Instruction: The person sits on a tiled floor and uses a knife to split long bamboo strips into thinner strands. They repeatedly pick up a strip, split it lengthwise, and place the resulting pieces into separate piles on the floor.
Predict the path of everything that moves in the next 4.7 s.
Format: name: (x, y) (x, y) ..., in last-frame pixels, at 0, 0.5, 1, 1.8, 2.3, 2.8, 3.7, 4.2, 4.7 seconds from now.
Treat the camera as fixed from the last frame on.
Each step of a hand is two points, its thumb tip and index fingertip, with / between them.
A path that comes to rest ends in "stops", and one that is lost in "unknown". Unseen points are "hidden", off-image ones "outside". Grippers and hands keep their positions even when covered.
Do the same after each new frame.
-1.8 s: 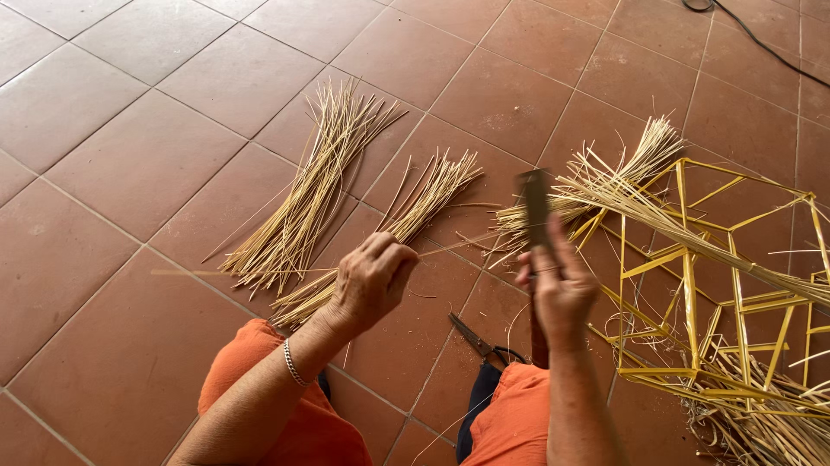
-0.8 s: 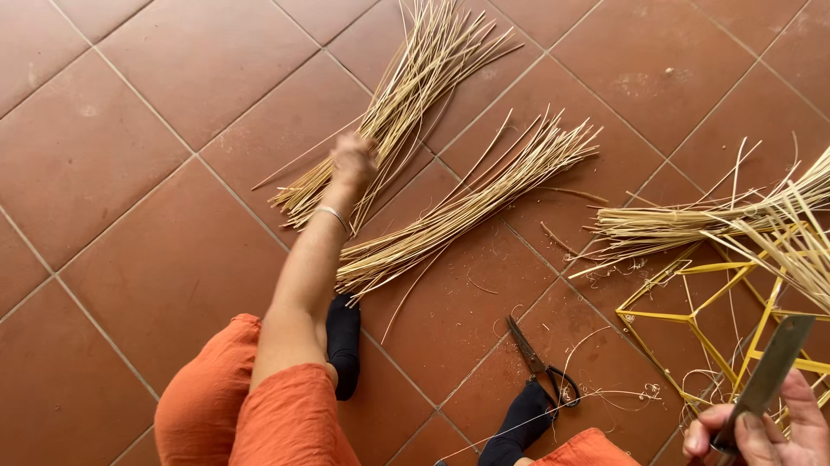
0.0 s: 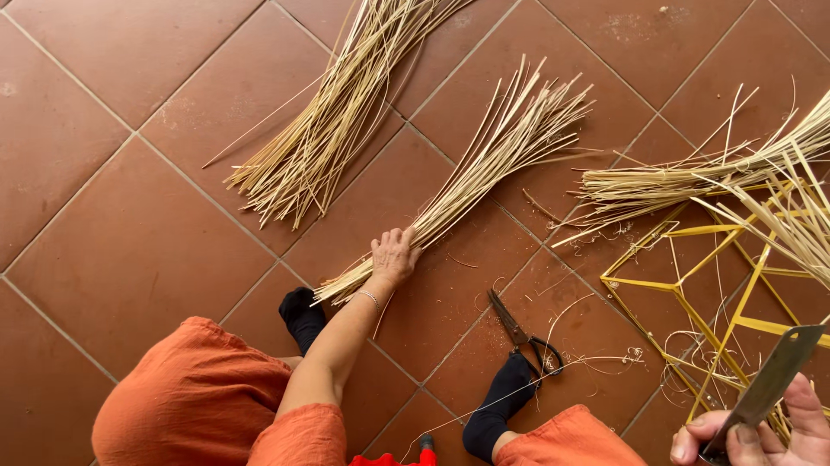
knife with wooden handle: (755, 408) (711, 423) (663, 409) (527, 435) (502, 388) (458, 395) (526, 327) (461, 421) (495, 408)
thin bamboo strip: hidden hidden (407, 216) (456, 367) (322, 407) (326, 404) (307, 350) (375, 375) (547, 337)
left hand: (415, 250)/(411, 226) (409, 235)/(407, 232) (411, 216)/(411, 217) (455, 366)/(466, 354) (324, 411)/(334, 400) (375, 399)/(374, 394) (234, 403)/(240, 390) (369, 375)/(374, 362) (453, 353)/(461, 336)
right hand: (730, 423)/(753, 396) (718, 423)/(767, 383) (679, 380)/(714, 332) (526, 416)/(515, 353) (507, 354)/(497, 318) (459, 361)/(449, 327) (551, 295)/(537, 250) (452, 401)/(439, 340) (492, 381)/(487, 342)

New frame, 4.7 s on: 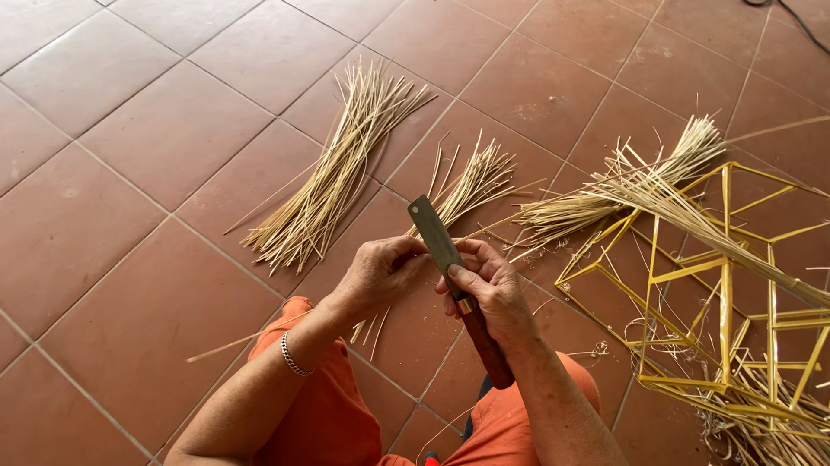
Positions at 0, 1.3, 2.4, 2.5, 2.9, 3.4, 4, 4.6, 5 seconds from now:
knife with wooden handle: (460, 293) (467, 294) (533, 276) (547, 278) (569, 281) (572, 287) (537, 295) (528, 283) (502, 283)
thin bamboo strip: (482, 232) (354, 284) (335, 277) (330, 275) (336, 273) (334, 264) (320, 254) (382, 217) (285, 155)
left hand: (424, 260)/(428, 252) (428, 262)/(426, 259) (392, 271)/(387, 270) (386, 272)/(383, 270) (379, 274)/(376, 271) (375, 260)/(373, 255) (386, 244)/(383, 243) (438, 250)/(436, 231) (379, 186)/(392, 184)
right hand: (452, 267)/(446, 249) (464, 267)/(464, 253) (536, 250)/(540, 242) (551, 250)/(554, 241) (575, 253)/(580, 244) (582, 255)/(582, 242) (539, 262)/(531, 234) (542, 246)/(529, 221) (511, 251)/(498, 228)

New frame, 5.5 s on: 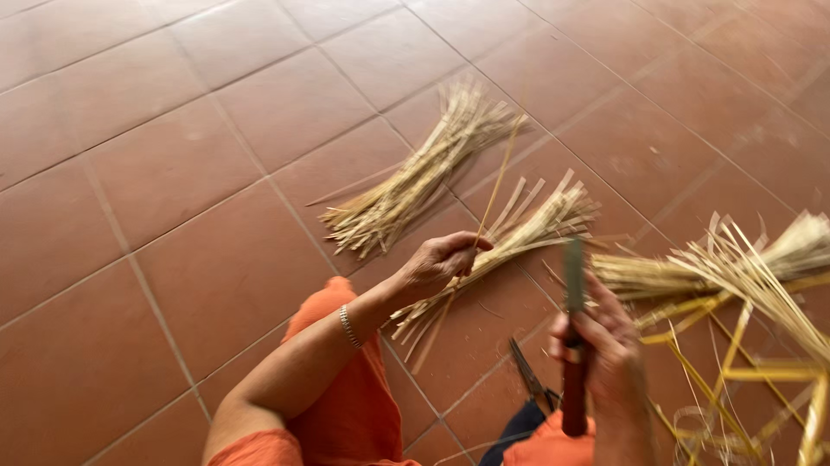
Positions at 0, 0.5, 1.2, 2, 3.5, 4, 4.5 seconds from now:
knife with wooden handle: (575, 342) (556, 325) (538, 322) (546, 328) (652, 360) (691, 384) (581, 350)
thin bamboo strip: (477, 239) (676, 300) (632, 295) (550, 298) (453, 277) (455, 267) (483, 267)
left hand: (474, 251)/(489, 247) (504, 294)/(512, 294) (497, 282)/(498, 282) (502, 295)/(500, 293) (412, 271)/(411, 273) (390, 257)/(390, 258) (486, 274)/(487, 270)
right hand: (580, 314)/(583, 271) (558, 302)/(561, 273) (544, 297)/(539, 287) (549, 303)/(547, 294) (666, 336)/(663, 336) (715, 359)/(713, 357) (588, 325)/(579, 301)

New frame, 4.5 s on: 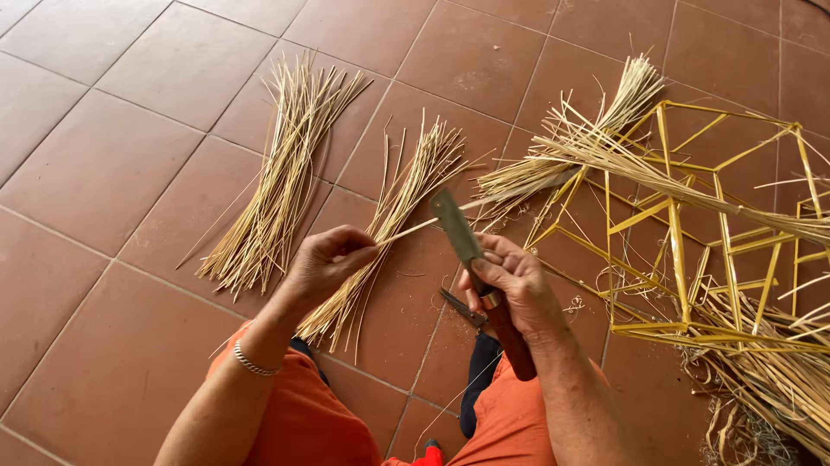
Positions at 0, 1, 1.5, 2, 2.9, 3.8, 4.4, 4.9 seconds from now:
knife with wooden handle: (484, 285) (543, 259) (563, 250) (584, 244) (539, 251) (516, 242) (508, 245) (499, 276)
thin bamboo strip: (370, 249) (530, 223) (236, 187) hidden hidden hidden hidden hidden
flat pale bamboo strip: hidden hidden hidden hidden hidden hidden (369, 207) (303, 137)
left hand: (375, 254)/(376, 248) (332, 269)/(335, 270) (232, 196)/(240, 189) (249, 233)/(228, 202) (355, 263)/(355, 264) (357, 268)/(351, 272) (367, 223)/(365, 223) (334, 166)/(324, 156)
right hand: (478, 260)/(465, 239) (545, 233)/(542, 219) (560, 224)/(558, 208) (583, 261)/(576, 258) (538, 236)/(541, 211) (516, 228)/(517, 204) (507, 225)/(508, 199) (495, 239)/(488, 209)

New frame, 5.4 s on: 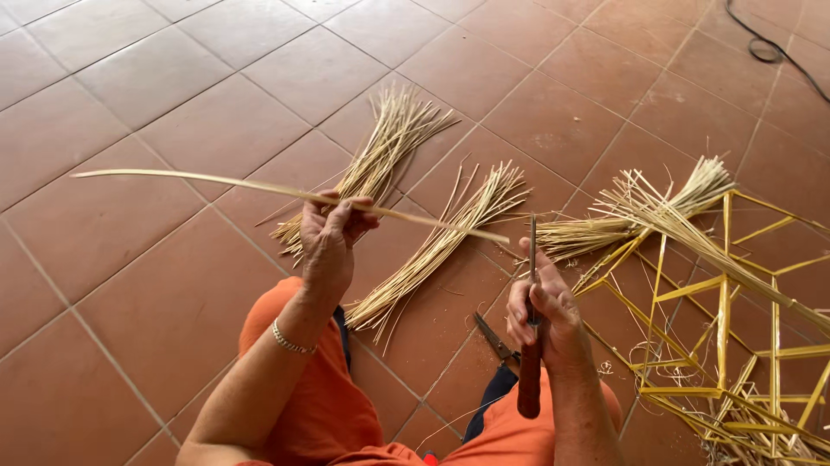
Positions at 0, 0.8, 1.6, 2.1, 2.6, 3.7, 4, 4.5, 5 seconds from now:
knife with wooden handle: (532, 321) (418, 363) (419, 376) (409, 375) (408, 378) (407, 369) (410, 369) (411, 370) (401, 370)
flat pale bamboo strip: (296, 193) (284, 307) (298, 310) (300, 306) (303, 303) (305, 322) (311, 327) (329, 332) (355, 348)
left hand: (341, 203)/(334, 194) (335, 320)/(327, 308) (375, 339)/(377, 329) (371, 344)/(377, 332) (370, 350)/(376, 340) (365, 351)/(368, 340) (373, 351)/(375, 345) (363, 352)/(369, 342) (380, 362)/(383, 350)
right hand: (541, 287)/(522, 243) (420, 325)/(398, 299) (437, 352)/(400, 334) (421, 361)/(393, 347) (419, 370)/(391, 357) (420, 362)/(384, 346) (424, 371)/(387, 349) (429, 366)/(393, 344) (414, 368)/(393, 350)

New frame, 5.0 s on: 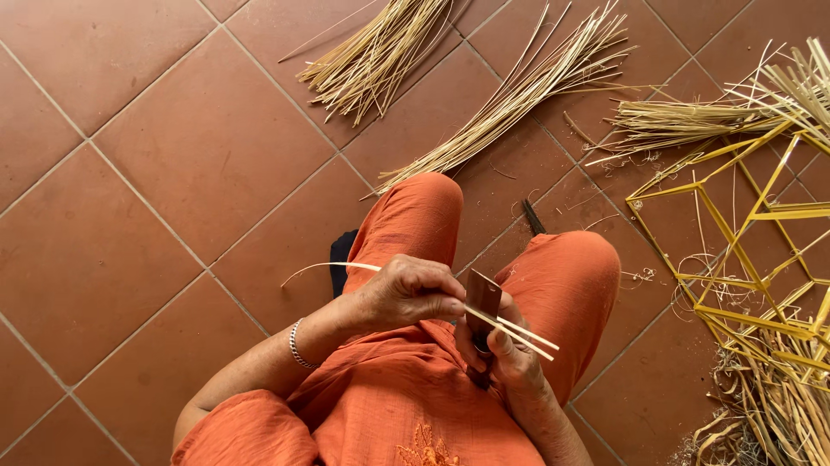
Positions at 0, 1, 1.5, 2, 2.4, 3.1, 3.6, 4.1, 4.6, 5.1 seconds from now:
knife with wooden handle: (481, 326) (505, 322) (476, 321) (503, 321) (476, 321) (482, 323) (539, 282) (564, 60) (485, 156) (595, 124)
flat pale bamboo strip: (428, 291) (459, 285) (493, 314) (521, 313) (516, 328) (539, 335) (644, 279) (389, 89) (468, 112) (451, 149)
left hand: (458, 315)/(461, 300) (421, 279)/(427, 272) (457, 307)/(463, 299) (422, 280)/(429, 275) (452, 302)/(462, 292) (443, 291)/(448, 286) (446, 245)/(452, 203) (501, 239)/(510, 218) (427, 165)/(420, 165) (401, 203)/(395, 206)
right hand: (501, 331)/(470, 297) (529, 321)/(483, 277) (491, 323)/(458, 285) (524, 320)/(474, 279) (493, 319)/(459, 281) (504, 318)/(463, 278) (570, 255)/(528, 231) (551, 47)/(563, 13) (458, 148)/(480, 132) (576, 100)/(591, 98)

